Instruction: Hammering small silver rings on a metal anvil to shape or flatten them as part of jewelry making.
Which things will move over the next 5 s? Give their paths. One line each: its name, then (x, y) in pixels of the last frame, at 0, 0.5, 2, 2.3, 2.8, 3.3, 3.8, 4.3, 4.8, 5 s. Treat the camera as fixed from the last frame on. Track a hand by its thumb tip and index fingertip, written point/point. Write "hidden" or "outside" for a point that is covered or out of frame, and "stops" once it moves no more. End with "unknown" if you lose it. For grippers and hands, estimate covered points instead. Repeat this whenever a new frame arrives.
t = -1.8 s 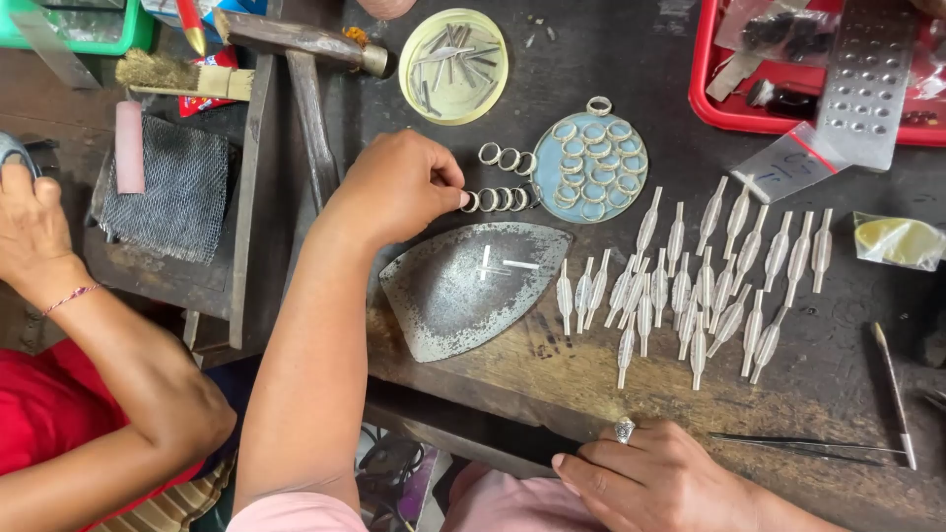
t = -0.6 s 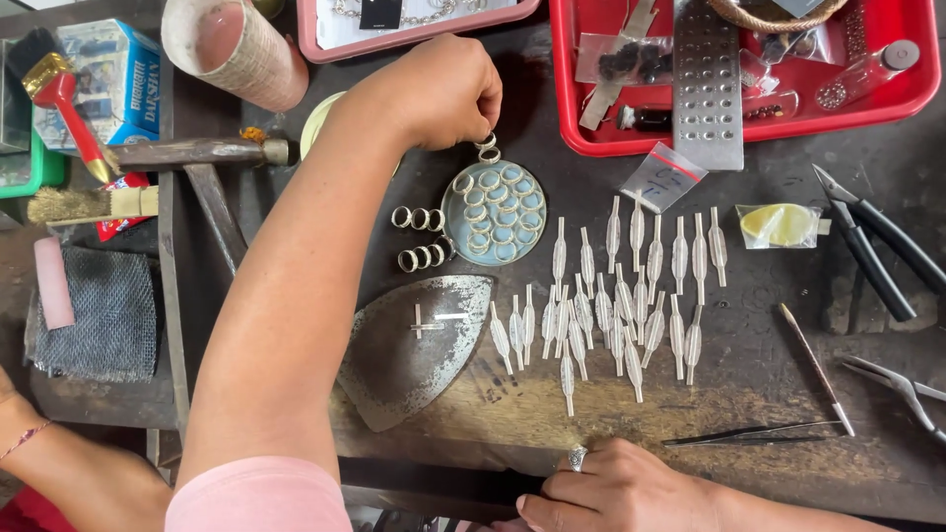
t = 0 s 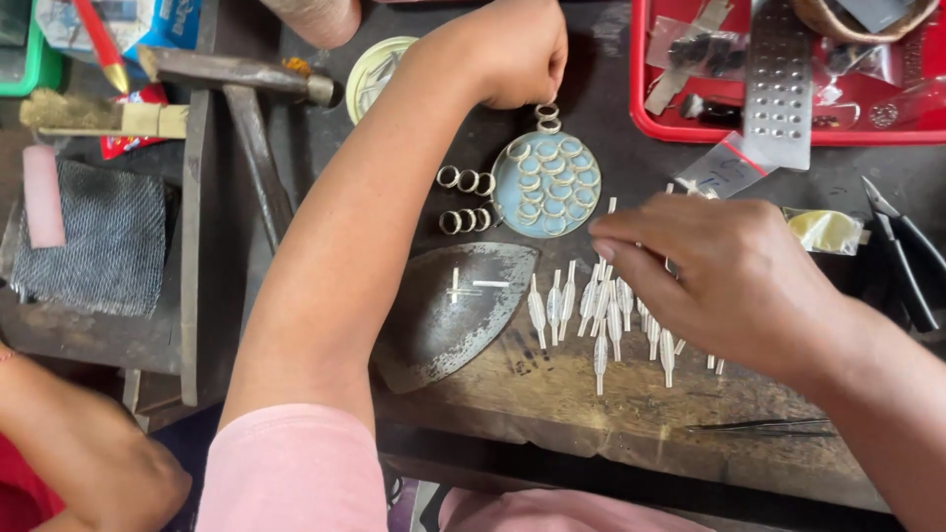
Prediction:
silver ring: (448, 176) (441, 176) (569, 125) stops
silver ring: (451, 223) (451, 223) (443, 222) (437, 214) (443, 182) (518, 126) stops
left hand: (532, 90)/(543, 107) (378, 172)/(382, 181) (419, 220)/(433, 228) (418, 211)/(434, 218) (423, 178)/(436, 190) (488, 106)/(511, 129) (494, 110)/(509, 131) (455, 144)/(464, 154) (440, 171)/(457, 182) (433, 176)/(439, 192)
right hand: (610, 246)/(595, 230) (451, 153)/(463, 160) (600, 97)/(584, 129) (607, 111)/(585, 126) (607, 99)/(596, 135) (622, 98)/(614, 133) (611, 97)/(597, 128) (575, 113)/(576, 126) (551, 138)/(558, 152) (537, 157)/(532, 172)

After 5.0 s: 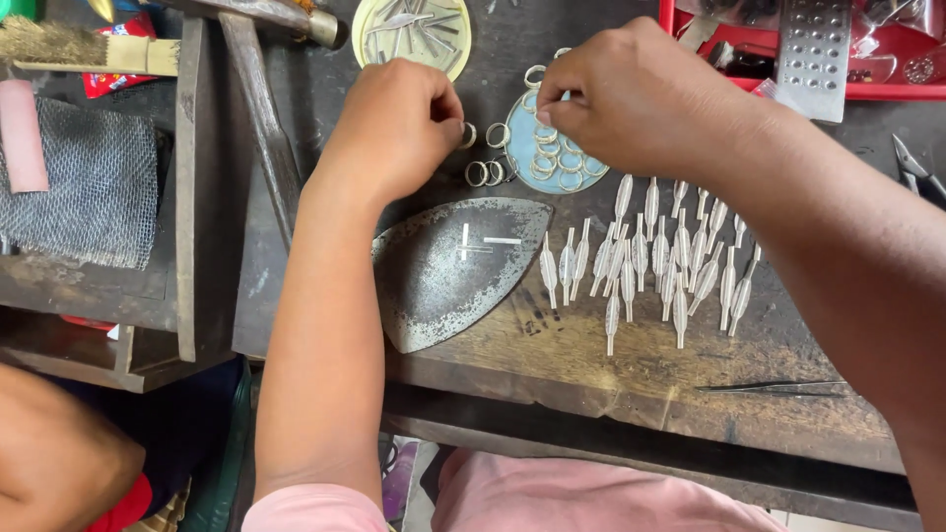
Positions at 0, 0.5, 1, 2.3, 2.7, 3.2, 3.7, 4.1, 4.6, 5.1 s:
round yellow dish of silver strips: (412, 33) (412, 33) (412, 33) (412, 33) (412, 33) (412, 33) (412, 33) (412, 33) (412, 33) (402, 138)
silver ring: (466, 136) (484, 290) (490, 290) (578, 284) (595, 254) (617, 252) (661, 142) (647, 141) stops
silver ring: (498, 136) (513, 111) (530, 79) (630, 145) stops
left hand: (448, 124)/(455, 141) (467, 290)/(474, 286) (474, 290)/(481, 291) (571, 282)/(571, 282) (599, 252)/(599, 242) (607, 255)/(612, 243) (595, 265)/(611, 258) (596, 270)/(610, 261) (419, 132)/(416, 89) (383, 182)/(397, 148)
right hand: (562, 103)/(554, 122) (515, 102)/(499, 107) (576, 90)/(572, 118) (642, 189)/(632, 194) (617, 249)/(601, 248) (622, 247)/(616, 257) (701, 144)/(689, 170) (683, 139)/(672, 168) (629, 214)/(632, 207) (622, 254)/(624, 236)

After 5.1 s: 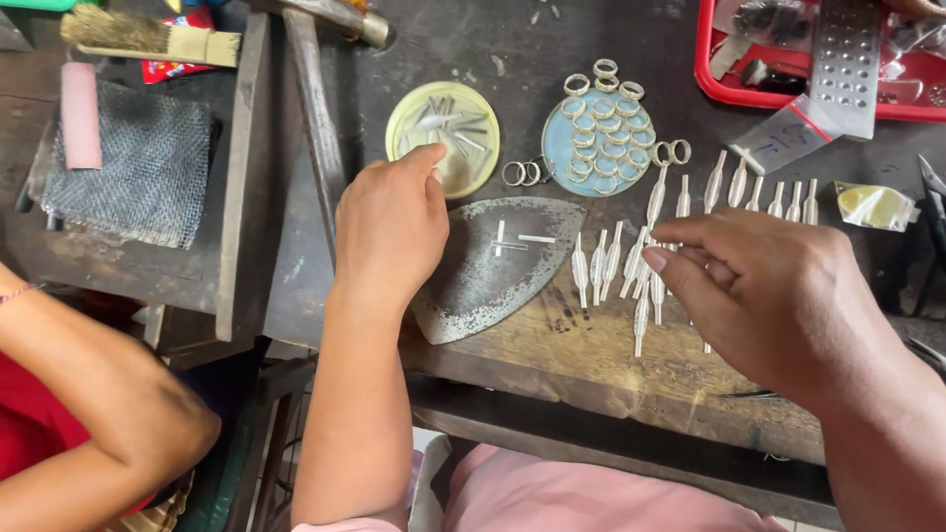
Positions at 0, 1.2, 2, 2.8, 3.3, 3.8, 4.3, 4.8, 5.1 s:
hammer with wooden handle: (309, 74) (309, 74) (327, 147) (566, 205) (617, 282) (583, 277) (614, 271) (608, 271) (596, 276)
small silver strip: hidden hidden (471, 256) (471, 256) (469, 257) (465, 258) (461, 260) (473, 273) (466, 297)
small silver strip: hidden hidden (467, 255) (467, 255) (465, 255) (462, 256) (457, 257) (469, 270) (464, 288)
small silver strip: hidden hidden (463, 253) (463, 253) (464, 252) (459, 256) (454, 260) (464, 267) (453, 274)
left hand: (425, 180)/(439, 149) (448, 143)/(448, 146) (355, 212)/(315, 198) (456, 337)/(468, 342) (465, 313)/(451, 281) (461, 309)/(449, 285) (469, 291)/(455, 261) (467, 312)/(474, 297) (460, 330)/(462, 317)
right hand: (660, 257)/(663, 240) (652, 348)/(646, 329) (618, 386)/(606, 366) (538, 358)/(569, 330) (591, 401)/(606, 397) (584, 398)/(599, 389) (611, 395)/(609, 371) (599, 398)/(620, 396) (588, 396)/(603, 385)

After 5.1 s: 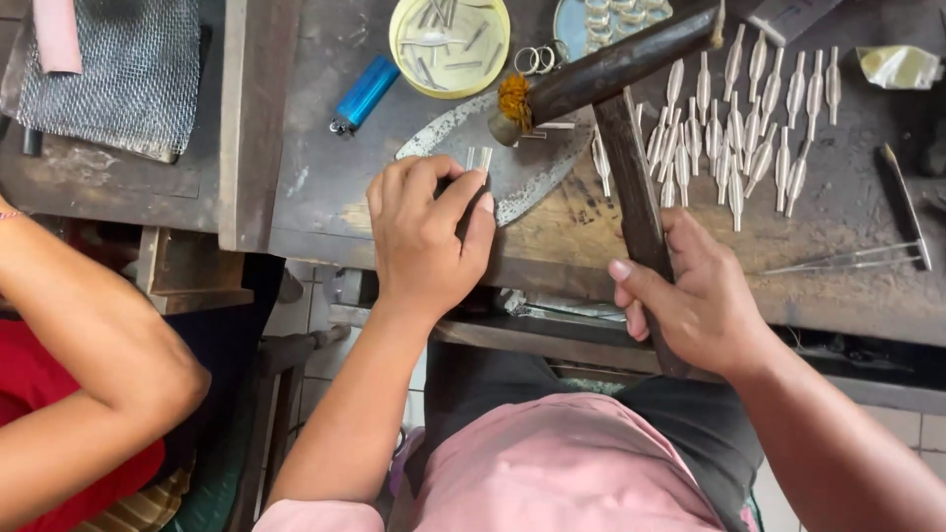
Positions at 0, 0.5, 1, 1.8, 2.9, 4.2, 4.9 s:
hammer with wooden handle: (621, 133) (635, 139) (625, 200) (554, 201) (600, 202) (611, 227) (635, 225)
small silver strip: (482, 160) (474, 150) (431, 190) stops
left hand: (482, 194)/(483, 182) (483, 191)/(477, 171) (496, 201)/(488, 182) (486, 199)/(484, 183) (510, 225)/(436, 116) (500, 266)/(450, 170) (484, 171)/(449, 110)
right hand: (619, 264)/(634, 252) (624, 264)/(628, 237) (629, 312)/(658, 241) (587, 315)/(597, 244) (616, 320)/(646, 260) (629, 351)/(658, 291) (642, 351)/(680, 292)

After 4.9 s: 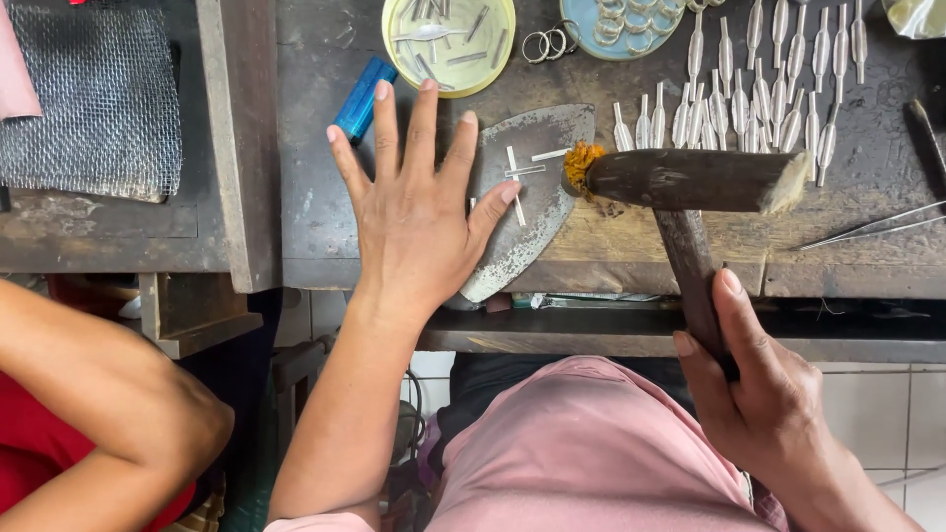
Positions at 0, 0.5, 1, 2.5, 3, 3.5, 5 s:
hammer with wooden handle: (680, 222) (677, 227) (608, 248) (648, 259) (684, 228) (668, 221) (592, 264)
small silver strip: (519, 208) (519, 208) (513, 219) (506, 218) (515, 241) (511, 236) (473, 221)
left hand: (517, 184)/(469, 118) (549, 261)/(521, 191) (537, 274)/(514, 235) (507, 261)/(481, 233) (527, 273)/(518, 259) (513, 215)/(502, 210) (472, 251)/(480, 248)
right hand: (692, 347)/(732, 287) (691, 350)/(728, 288) (653, 347)/(667, 294) (660, 360)/(699, 307) (678, 343)/(726, 284) (671, 334)/(716, 273) (642, 353)/(648, 300)

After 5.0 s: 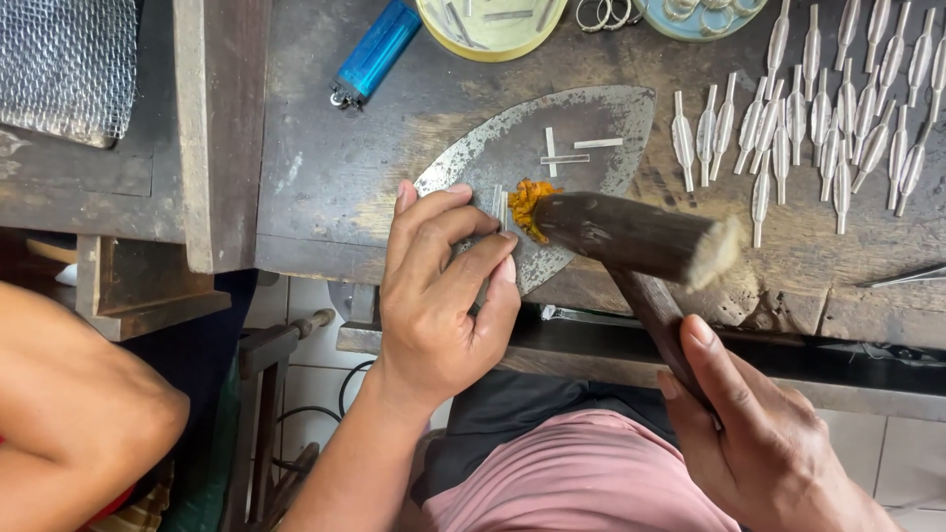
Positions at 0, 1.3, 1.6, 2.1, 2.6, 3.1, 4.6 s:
hammer with wooden handle: (631, 278) (682, 105) (666, 103) (654, 188) (675, 271) (686, 283) (694, 249)
small silver strip: (506, 211) (629, 335) (609, 334) (555, 228) hidden hidden (539, 216)
left hand: (501, 249)/(511, 246) (614, 361)/(622, 352) (581, 344)/(584, 349) (517, 248)/(524, 269) (523, 244)/(510, 282) (525, 236)/(508, 281) (571, 275)/(539, 250)
right hand: (679, 389)/(704, 329) (644, 327)/(721, 176) (637, 319)/(722, 194) (697, 349)/(736, 270) (725, 389)/(758, 328) (727, 384)/(765, 332) (722, 369)/(761, 311)

